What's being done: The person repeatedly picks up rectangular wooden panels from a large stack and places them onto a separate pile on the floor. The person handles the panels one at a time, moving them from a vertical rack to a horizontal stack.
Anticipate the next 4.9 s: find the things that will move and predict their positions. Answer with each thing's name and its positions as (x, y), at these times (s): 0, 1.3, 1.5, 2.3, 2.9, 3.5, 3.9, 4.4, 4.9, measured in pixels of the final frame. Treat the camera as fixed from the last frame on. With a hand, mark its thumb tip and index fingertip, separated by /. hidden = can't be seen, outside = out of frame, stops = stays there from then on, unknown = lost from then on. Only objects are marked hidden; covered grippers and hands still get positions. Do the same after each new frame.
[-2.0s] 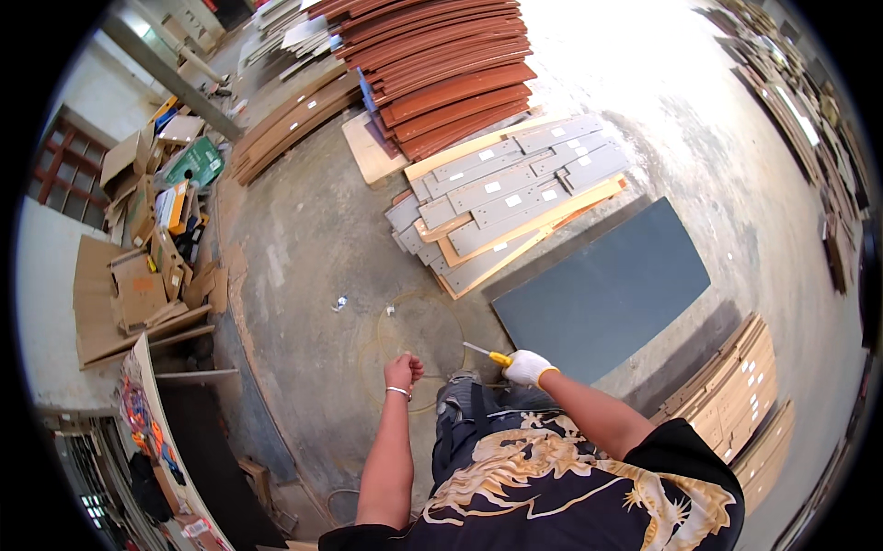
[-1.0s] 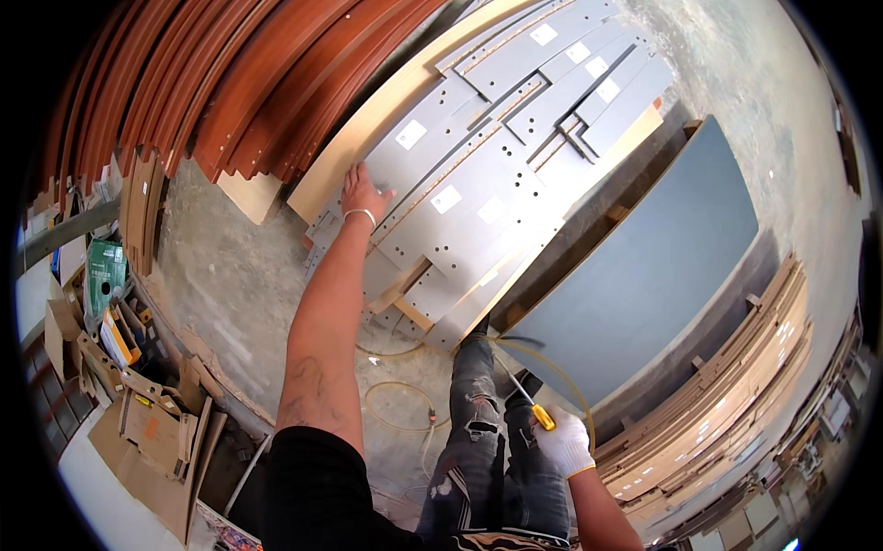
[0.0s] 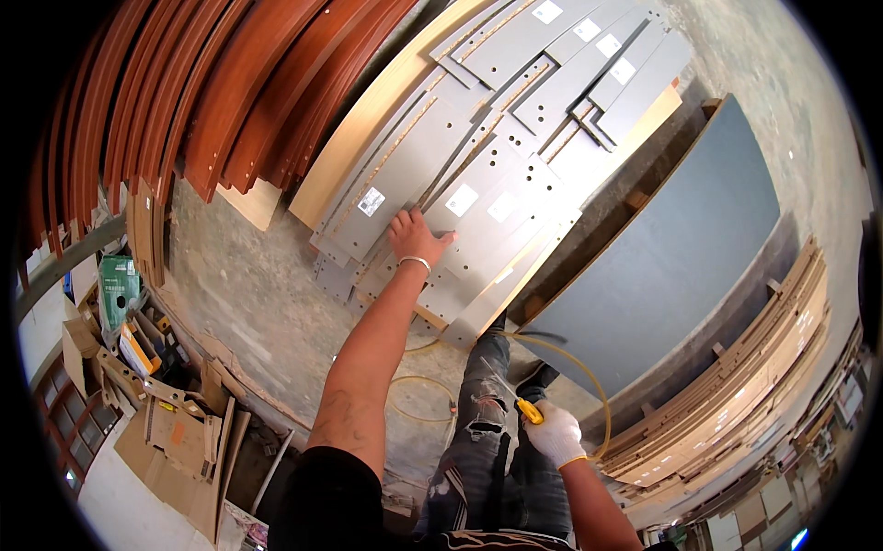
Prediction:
yellow air blow gun with hose: (528, 410) (524, 413) (528, 416) (531, 416) (548, 378) (541, 391) (536, 393) (530, 406) (583, 407)
short grey drilled panel: (455, 214) (489, 228) (491, 231) (482, 215) (464, 280) (444, 280) (444, 273) (443, 274) (473, 268)
short grey drilled panel: hidden hidden hidden (493, 230) (489, 258) (455, 263) (451, 259) (453, 261) (478, 253)
left hand: (453, 235)/(413, 205) (435, 268)/(421, 251) (439, 260)/(427, 239) (454, 243)/(438, 226) (444, 273)/(463, 275) (444, 280)/(468, 290) (435, 270)/(456, 289) (436, 259)/(457, 285) (450, 256)/(467, 283)
right hand: (524, 418)/(535, 414) (523, 421)/(532, 416) (527, 425)/(536, 419) (532, 422)/(538, 417) (545, 390)/(558, 386) (536, 400)/(550, 398) (534, 403)/(546, 400) (533, 416)/(542, 414) (576, 411)/(574, 418)

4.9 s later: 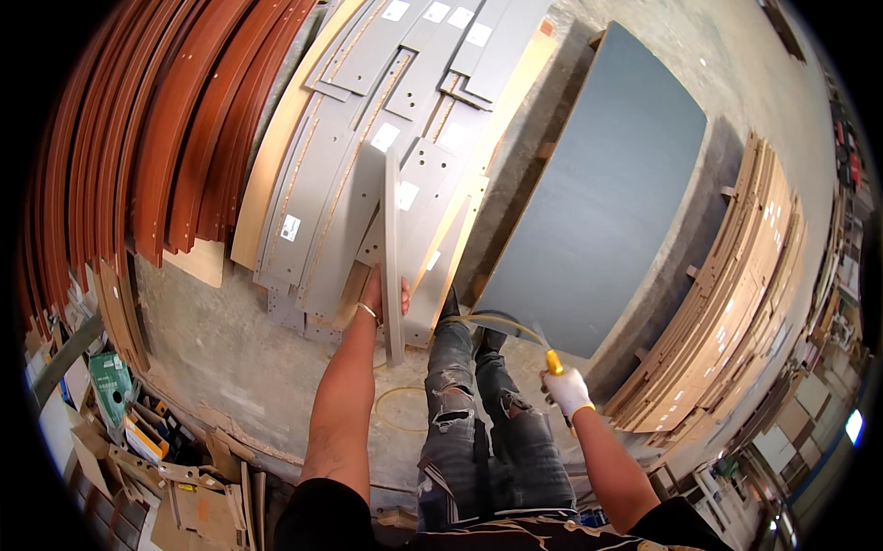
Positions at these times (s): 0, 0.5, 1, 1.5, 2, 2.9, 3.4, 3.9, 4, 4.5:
yellow air blow gun with hose: (553, 364) (586, 377) (526, 388) (526, 384) (514, 451) (552, 522) (559, 511) (562, 511) (563, 511) (558, 550)
short grey drilled panel: (390, 262) (370, 268) (393, 260) (348, 319) (397, 511) (537, 533) (557, 540) (554, 541) stops
short grey drilled panel: (396, 248) (385, 259) (422, 246) (353, 313) (391, 541) outside outside outside outside outside
left hand: (372, 259)/(397, 279) (352, 265)/(387, 271) (388, 255)/(395, 256) (372, 344)/(355, 325) (417, 503)/(399, 499) (539, 536)/(539, 527) (557, 545)/(557, 539) (553, 536)/(558, 542) (545, 538)/(550, 543) (539, 539)/(540, 542)
right hand: (547, 369)/(549, 377) (574, 384)/(572, 389) (527, 397)/(535, 391) (530, 407)/(533, 398) (530, 456)/(530, 443) (562, 522)/(560, 515) (569, 512)/(566, 504) (570, 512)/(567, 505) (572, 512)/(569, 505) outside/(559, 546)

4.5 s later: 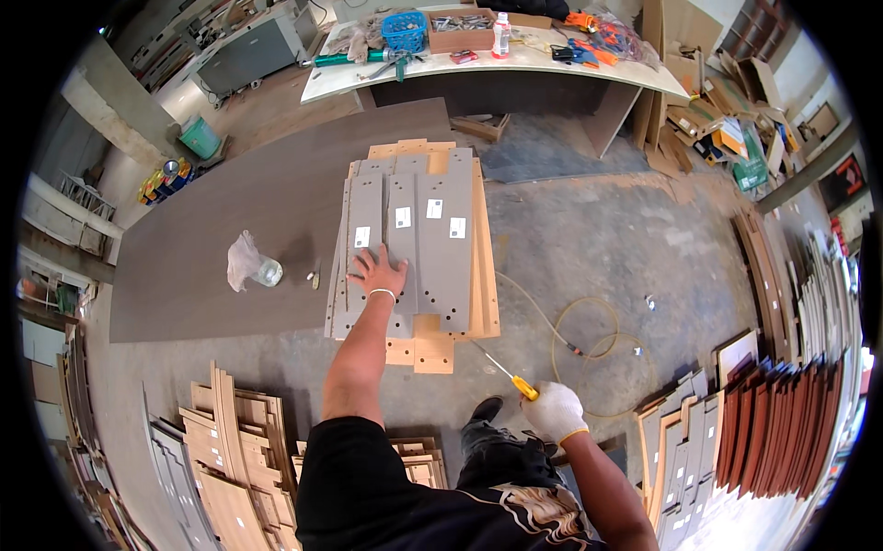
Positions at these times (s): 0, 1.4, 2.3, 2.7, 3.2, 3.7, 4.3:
yellow air blow gun with hose: (524, 387) (623, 468) (639, 496) (646, 490) (648, 484) (647, 481) (657, 473)
short grey drilled panel: (669, 466) (669, 466) (669, 466) (668, 462) (671, 458) (667, 458) (702, 435)
left hand: (400, 263)/(378, 244) (630, 406)/(625, 410) (661, 443)/(666, 444) (657, 462)/(672, 460) (668, 460)/(661, 458) (662, 456)/(663, 455) (693, 438)/(708, 436)
right hand: (521, 396)/(534, 397) (616, 484)/(609, 483) (644, 493)/(637, 494) (651, 487)/(646, 485) (653, 480)/(646, 481) (651, 479)/(646, 480) (661, 471)/(654, 473)

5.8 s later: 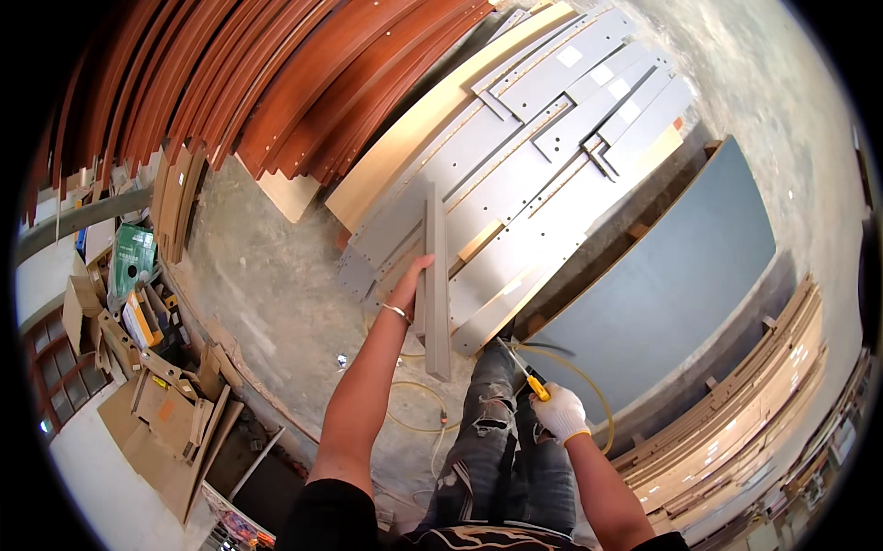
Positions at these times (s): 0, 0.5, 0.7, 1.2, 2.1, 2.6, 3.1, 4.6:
yellow air blow gun with hose: (538, 388) (524, 407) (535, 410) (530, 472) outside (455, 547) (469, 547) outside
short grey drilled panel: (432, 282) (397, 260) (385, 298) (387, 468) outside outside stops
short grey grooved panel: (441, 278) (419, 269) (402, 310) (382, 501) outside outside outside outside
left hand: (430, 257)/(444, 272) (443, 284)/(377, 258) (412, 287)/(357, 294) (371, 458)/(392, 472) outside outside outside outside
right hand: (534, 398)/(544, 399) (529, 412)/(538, 409) (541, 417)/(549, 412) (532, 483)/(541, 471) outside (463, 550)/(466, 545) outside/(477, 545) outside

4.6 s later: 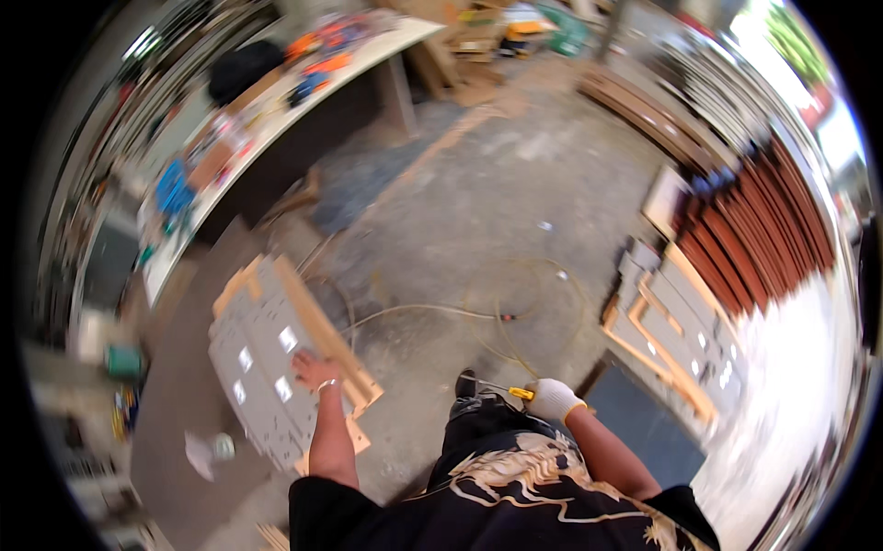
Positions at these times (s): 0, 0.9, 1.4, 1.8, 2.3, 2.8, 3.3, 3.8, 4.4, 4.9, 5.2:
yellow air blow gun with hose: (521, 394) (669, 470) (675, 428) (678, 411) (670, 398) (671, 397) (662, 392) (661, 389) (655, 383) stops
narrow grey drilled panel: (725, 386) (725, 386) (725, 386) (725, 386) (726, 390) (726, 387) (717, 389) (719, 387) (720, 377) stops
narrow grey drilled panel: hidden hidden hidden hidden hidden (717, 392) hidden hidden (711, 377) (716, 366) (716, 372)
left hand: (333, 357)/(303, 349) (640, 375)/(638, 372) (651, 361)/(649, 357) (695, 383)/(706, 371) (704, 389)/(720, 377) (708, 375)/(710, 369) (701, 373)/(712, 367) (697, 372)/(715, 369) (694, 370)/(713, 363) (707, 361)/(714, 350) (708, 365)/(715, 356)
right hand: (528, 401)/(529, 399) (660, 465)/(658, 465) (676, 421)/(670, 422) (681, 404)/(677, 404) (674, 392)/(668, 398) (674, 393)/(668, 397) (665, 389)/(659, 394) (664, 386)/(657, 392) (657, 384)/(650, 388) stops

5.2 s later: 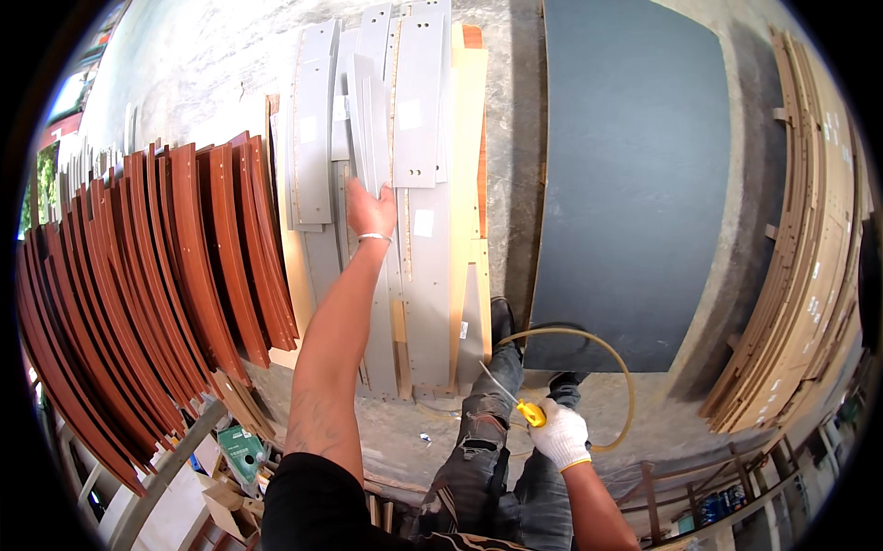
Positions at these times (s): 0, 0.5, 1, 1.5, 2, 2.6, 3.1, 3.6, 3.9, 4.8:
yellow air blow gun with hose: (531, 413) (547, 402) (642, 368) (612, 411) (577, 470) (584, 544) (614, 547) (607, 545) (613, 536) (624, 534)
narrow grey drilled panel: (364, 131) (395, 117) (416, 158) (483, 392) (499, 492) outside outside outside outside outside
narrow grey drilled panel: (379, 138) (411, 131) (432, 173) (485, 347) (480, 434) (559, 540) outside outside outside outside
left hand: (387, 184)/(357, 178) (414, 182)/(387, 176) (437, 216)/(408, 204) (483, 389)/(476, 387) (505, 483)/(497, 469) outside/(568, 546) outside outside (654, 550)/outside outside
right hand: (532, 422)/(541, 407) (538, 411)/(549, 402) (628, 366)/(622, 381) (608, 431)/(608, 429) (578, 486)/(585, 475) (590, 546)/(593, 537) (620, 549)/(617, 543) (617, 543)/(618, 538) (622, 535)/(623, 530) (631, 536)/(628, 529)

